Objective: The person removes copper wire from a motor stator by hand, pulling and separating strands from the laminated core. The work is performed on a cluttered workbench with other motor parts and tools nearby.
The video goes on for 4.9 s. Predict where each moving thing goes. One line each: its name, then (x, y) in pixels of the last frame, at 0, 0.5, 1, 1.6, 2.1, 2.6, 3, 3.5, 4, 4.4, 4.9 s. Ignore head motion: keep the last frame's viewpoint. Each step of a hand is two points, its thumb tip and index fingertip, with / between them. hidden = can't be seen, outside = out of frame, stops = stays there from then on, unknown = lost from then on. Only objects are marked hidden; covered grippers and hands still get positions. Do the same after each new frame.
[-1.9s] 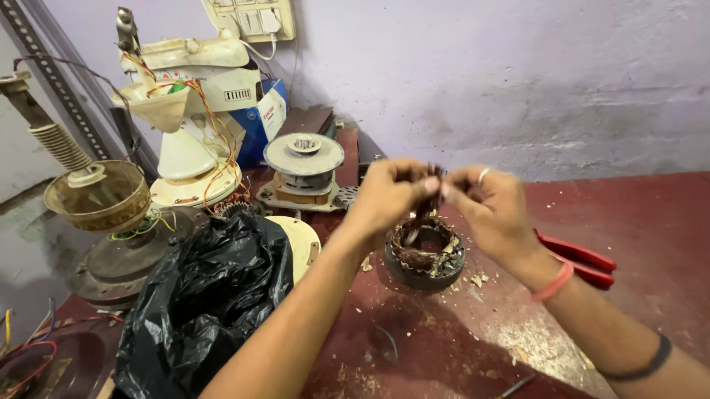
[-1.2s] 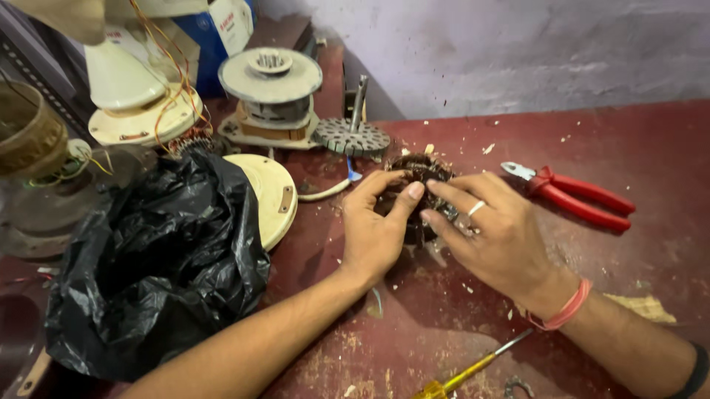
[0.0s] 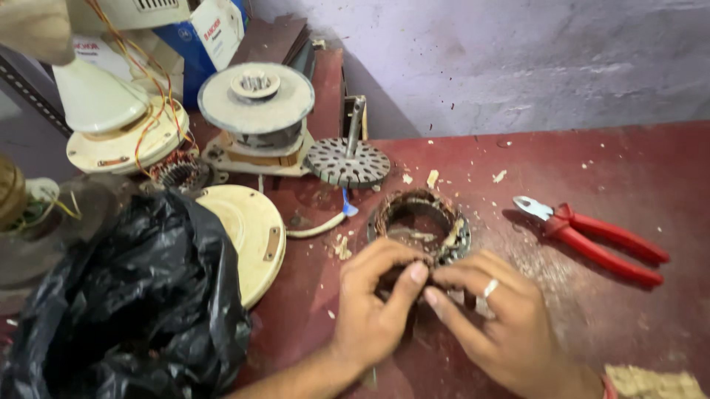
copper wire bundle: (417, 290) outside (425, 337) (433, 245) (426, 232) (433, 223) (429, 220) (440, 215) (449, 211) (460, 206) (467, 202)
left hand: (419, 267)/(420, 262) outside (427, 303)/(430, 286) (436, 216)/(443, 217) (427, 210)/(434, 209) (437, 205)/(441, 200) (426, 202)/(433, 202) (439, 197)/(447, 198) (447, 193)/(455, 196) (457, 188)/(465, 191) (468, 184)/(474, 187)
right hand: (432, 299)/(438, 280) outside (449, 343)/(453, 290) (443, 246)/(442, 214) (436, 233)/(434, 205) (444, 223)/(443, 199) (439, 222)/(440, 206) (450, 218)/(448, 193) (458, 216)/(459, 198) (468, 210)/(469, 186) (476, 206)/(477, 182)

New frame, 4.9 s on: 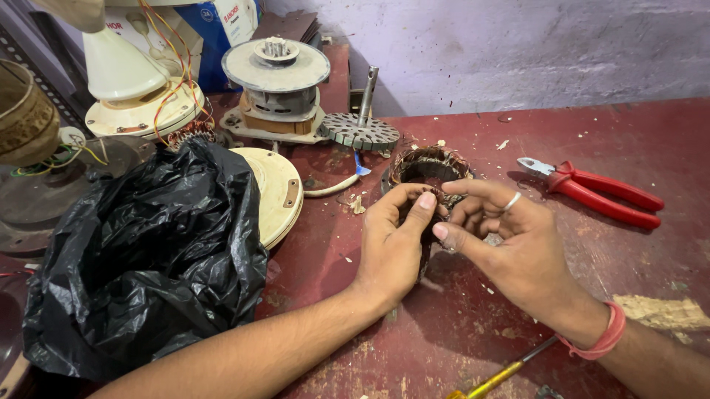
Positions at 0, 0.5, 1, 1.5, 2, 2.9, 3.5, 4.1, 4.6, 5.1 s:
copper wire bundle: (429, 226) (432, 224) (430, 223) (445, 223) (459, 227) (473, 226) (480, 224) (469, 188) (462, 194) (458, 197)
left hand: (431, 196)/(443, 202) (432, 193)/(444, 198) (430, 192)/(442, 197) (447, 196)/(455, 189) (460, 205)/(461, 197) (474, 201)/(479, 194) (480, 199)/(483, 193) (472, 176)/(470, 173) (462, 181)/(462, 181) (457, 185)/(458, 184)
right hand: (444, 233)/(446, 193) (446, 229)/(449, 207) (444, 228)/(444, 193) (465, 207)/(459, 186) (474, 206)/(471, 185) (490, 209)/(488, 192) (492, 205)/(490, 208) (509, 190)/(510, 163) (483, 208)/(478, 171) (479, 200)/(471, 182)

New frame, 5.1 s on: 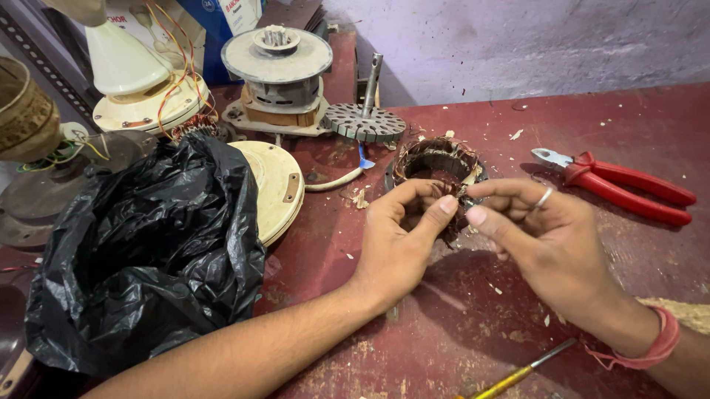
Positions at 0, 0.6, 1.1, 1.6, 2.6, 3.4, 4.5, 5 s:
copper wire bundle: (454, 217) (463, 224) (454, 210) (448, 212) (442, 214) (452, 218) (433, 213) (437, 220)
left hand: (452, 203)/(453, 201) (465, 211)/(460, 219) (453, 195)/(455, 200) (446, 195)/(449, 199) (443, 199)/(441, 203) (447, 204)/(447, 214) (426, 193)/(433, 199) (432, 205)/(438, 197)
right hand: (479, 219)/(470, 197) (485, 221)/(479, 221) (479, 214)/(477, 201) (474, 215)/(468, 192) (463, 211)/(458, 183) (467, 215)/(465, 222) (455, 216)/(448, 204) (452, 215)/(449, 203)

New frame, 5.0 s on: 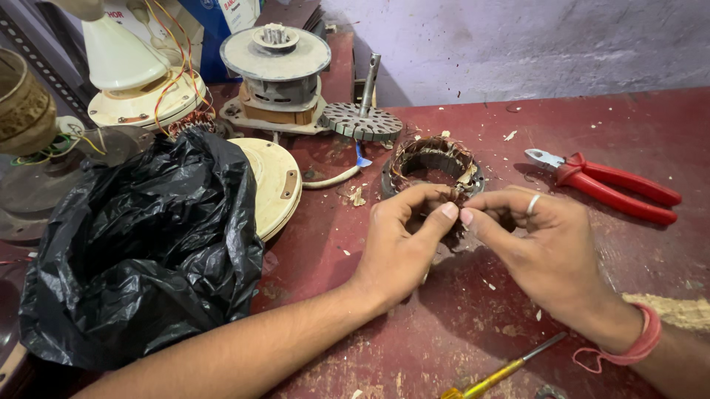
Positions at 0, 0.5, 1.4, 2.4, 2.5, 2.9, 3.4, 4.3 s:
copper wire bundle: (454, 225) (459, 231) (469, 236) (452, 222) (454, 222) (462, 222) (452, 218) (446, 217)
left hand: (450, 209)/(455, 201) (455, 217)/(470, 205) (447, 203)/(454, 200) (451, 208)/(441, 182) (448, 207)/(433, 186) (445, 198)/(415, 182) (448, 205)/(448, 204) (443, 199)/(442, 201)
right hand: (470, 220)/(466, 208) (472, 228)/(461, 217) (471, 214)/(463, 215) (463, 215)/(456, 214) (465, 214)/(457, 215) (472, 203)/(462, 205) (468, 204)/(460, 199) (477, 200)/(473, 190)

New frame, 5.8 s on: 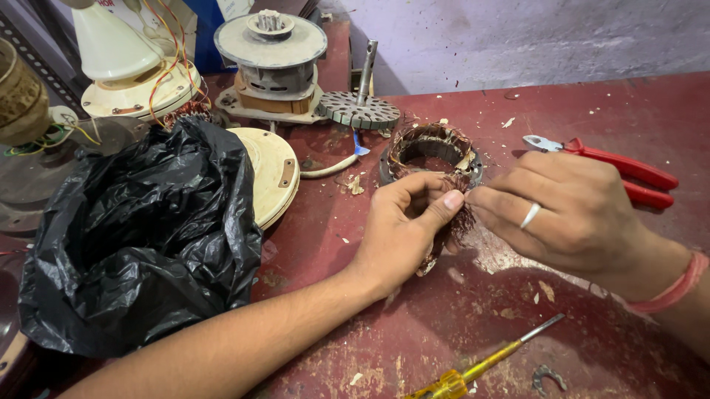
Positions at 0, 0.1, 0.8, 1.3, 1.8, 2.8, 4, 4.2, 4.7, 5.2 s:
copper wire bundle: (457, 216) (459, 219) (457, 215) (456, 215) (446, 209) (456, 215) (455, 211) (446, 207) (443, 205) (452, 208)
left hand: (461, 196)/(460, 201) (462, 198)/(460, 198) (465, 202)/(458, 188) (462, 204)/(461, 192) (451, 194)/(448, 188) (458, 207)/(456, 190) (455, 206)/(456, 186) (449, 197)/(448, 179) (444, 193)/(442, 177) (450, 196)/(448, 180)
right hand: (475, 212)/(480, 198) (478, 207)/(483, 195) (472, 200)/(477, 191) (489, 196)/(482, 199) (469, 205)/(461, 194) (474, 200)/(473, 212) (468, 193)/(469, 204) (479, 186)/(472, 189) (466, 196)/(457, 182) (472, 193)/(464, 191)

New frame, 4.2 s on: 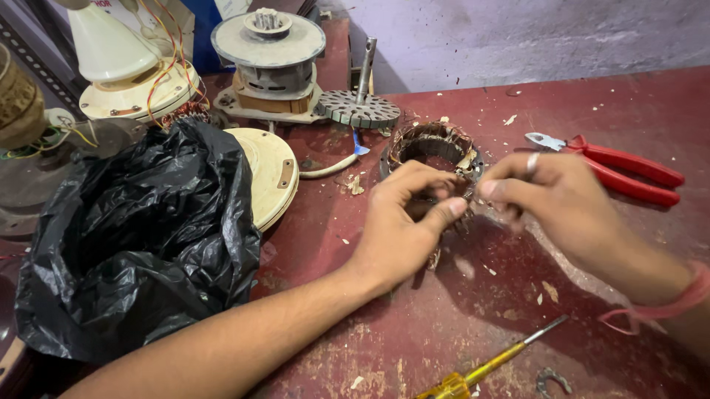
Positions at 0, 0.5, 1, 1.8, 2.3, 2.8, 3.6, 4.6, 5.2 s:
left hand: (461, 206)/(459, 187) (455, 202)/(453, 185) (462, 205)/(460, 188) (464, 212)/(465, 191) (452, 198)/(448, 184) (457, 199)/(454, 183) (459, 206)/(457, 188) (451, 196)/(447, 179) (458, 198)/(454, 179)
right hand: (491, 193)/(484, 196) (479, 205)/(470, 191) (484, 201)/(476, 198) (474, 198)/(477, 209) (483, 201)/(471, 189) (483, 200)/(478, 191) (480, 202)/(475, 197) (470, 202)/(472, 185) (473, 198)/(472, 204)

